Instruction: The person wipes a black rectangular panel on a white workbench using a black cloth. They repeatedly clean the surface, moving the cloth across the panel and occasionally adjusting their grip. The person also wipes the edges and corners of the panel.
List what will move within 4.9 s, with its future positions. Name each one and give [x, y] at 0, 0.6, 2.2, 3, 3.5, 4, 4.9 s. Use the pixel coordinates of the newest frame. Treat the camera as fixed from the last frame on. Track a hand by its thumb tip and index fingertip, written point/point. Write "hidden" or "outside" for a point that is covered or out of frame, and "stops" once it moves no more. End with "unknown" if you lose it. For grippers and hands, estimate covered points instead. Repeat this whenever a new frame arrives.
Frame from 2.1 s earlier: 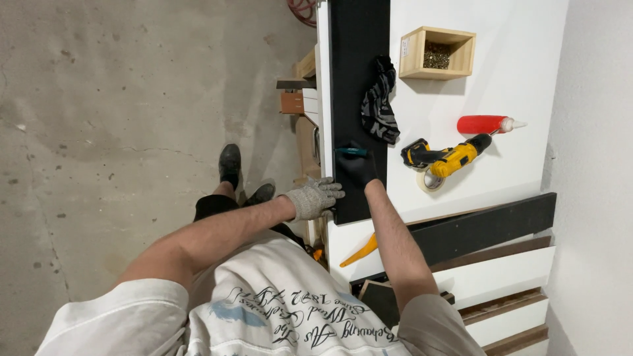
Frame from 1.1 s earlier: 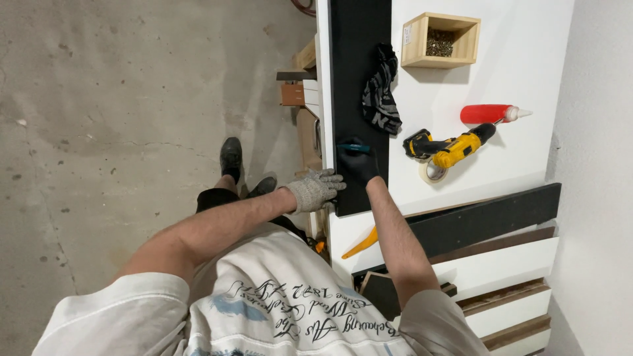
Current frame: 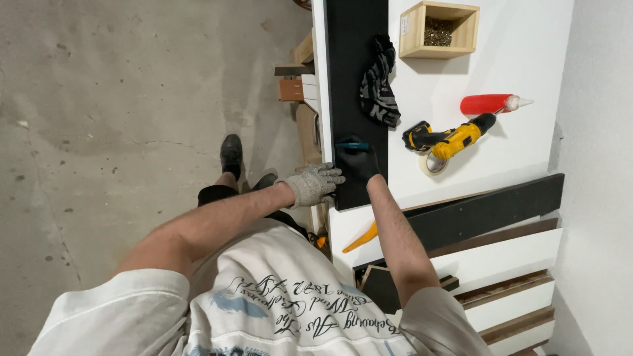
black cloth with grey lettering: [378, 83] [378, 83] [359, 115] [343, 95] [345, 90] [342, 117] [363, 138]
teal marker pen: [354, 145] [355, 167] [367, 206] stops
left hand: [328, 200]/[331, 188] [327, 171]/[329, 158] [359, 203]/[355, 194] stops
right hand: [334, 151]/[343, 140] [344, 167]/[350, 169] [319, 87]/[319, 76] [321, 55]/[324, 44] [320, 41]/[321, 35] [319, 78]/[321, 70] [325, 107]/[330, 93]

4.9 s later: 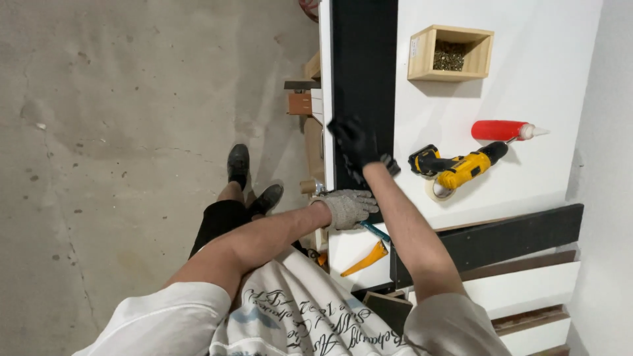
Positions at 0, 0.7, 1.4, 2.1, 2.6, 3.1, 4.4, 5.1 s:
black cloth with grey lettering: [370, 161] [382, 175] [381, 172] [383, 116] [384, 88] [384, 78] [379, 133] [382, 53]
right hand: [332, 130]/[338, 114] [335, 154]/[336, 145] [334, 169]/[332, 157] [331, 103]/[337, 86] [333, 77]/[341, 67] [362, 34]/[354, 37] [335, 93]/[336, 87] [331, 4]/outside

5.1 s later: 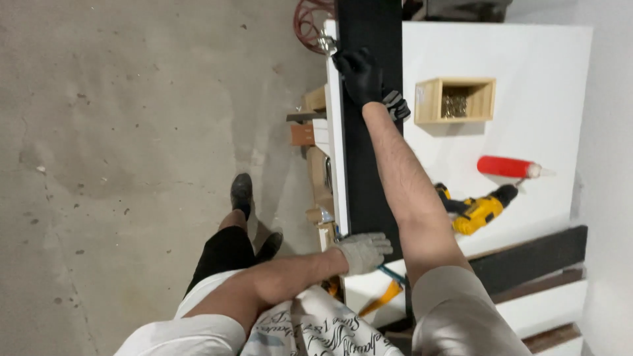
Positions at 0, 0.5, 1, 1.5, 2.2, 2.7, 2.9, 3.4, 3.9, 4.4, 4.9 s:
black cloth with grey lettering: [391, 103] [398, 222] [378, 178] stops
teal marker pen: [392, 275] [386, 262] [379, 282] [348, 310] [376, 252] [364, 218] [364, 216] [362, 222] [362, 228] [362, 224] [361, 230]
left hand: [378, 270]/[380, 262] [372, 260]/[378, 243] [363, 281]/[368, 271] [335, 323]/[329, 314] [334, 323]/[328, 311] [347, 305]/[350, 290] [348, 301]/[349, 284] [346, 296]/[346, 281] [347, 297]/[345, 284] stops
right hand: [339, 59]/[340, 55] [349, 205]/[354, 193] [386, 142]/[376, 136] [331, 319]/[332, 306] [359, 251]/[365, 247] [349, 229]/[355, 222] [348, 231]/[355, 223] [371, 254]/[379, 243] [380, 266]/[390, 253] [343, 230]/[353, 220] [347, 233]/[355, 225]

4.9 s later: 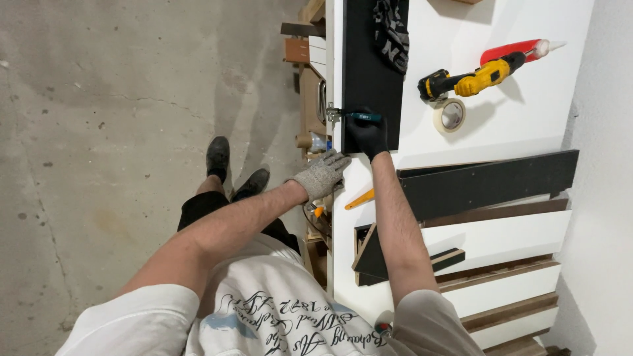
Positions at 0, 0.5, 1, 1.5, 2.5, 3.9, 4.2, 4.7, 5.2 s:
black cloth with grey lettering: [391, 32] [391, 32] [391, 32] [391, 32] [391, 32] [381, 12] [374, 110] [384, 146] [388, 131]
teal marker pen: [363, 117] [364, 127] [364, 138] [364, 147] [374, 166] [280, 15] outside outside outside
left hand: [341, 185]/[340, 172] [342, 185]/[339, 171] [343, 186]/[341, 172] [344, 187]/[342, 172] [339, 177]/[332, 172] [277, 32]/[268, 30] outside [366, 2]/outside [369, 4]/[339, 4]
right hand: [349, 119]/[357, 111] [349, 131]/[355, 124] [348, 139]/[352, 138] [347, 148]/[353, 146] [352, 168]/[355, 161] outside [368, 70]/[371, 61] [347, 117]/[350, 108] [351, 96]/[349, 91]

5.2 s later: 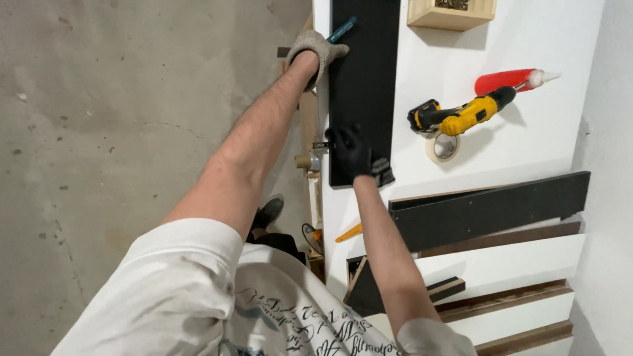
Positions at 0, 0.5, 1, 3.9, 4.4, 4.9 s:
black cloth with grey lettering: [375, 170] [376, 153] [372, 189] [366, 196] [363, 191] [346, 196]
right hand: [338, 134]/[336, 128] [336, 122]/[331, 116] [335, 151]/[332, 143] [327, 172]/[330, 165] [328, 167]/[332, 161] [333, 150]/[336, 141]

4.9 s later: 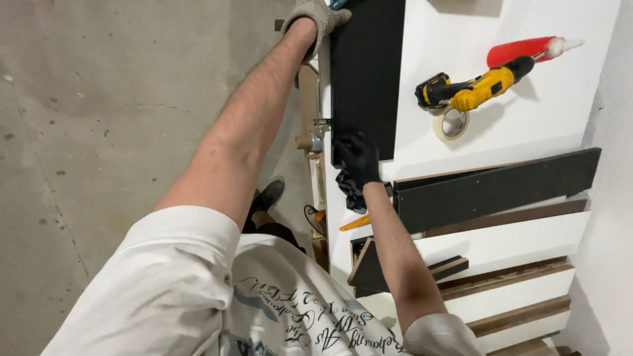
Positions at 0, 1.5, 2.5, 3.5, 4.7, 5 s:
black cloth with grey lettering: [353, 186] [339, 146] [341, 119] [345, 60] [333, 67] [332, 54]
teal marker pen: [337, 3] [338, 11] [356, 199] [374, 192] [375, 178] [377, 179]
left hand: [351, 11]/[322, 2] [344, 24]/[317, 32] [353, 189]/[359, 180] [358, 168]/[364, 165] [367, 171]/[369, 160] [367, 172]/[369, 161]
right hand: [339, 139]/[341, 130] [335, 83]/[340, 81] [327, 67]/[332, 61] outside outside outside

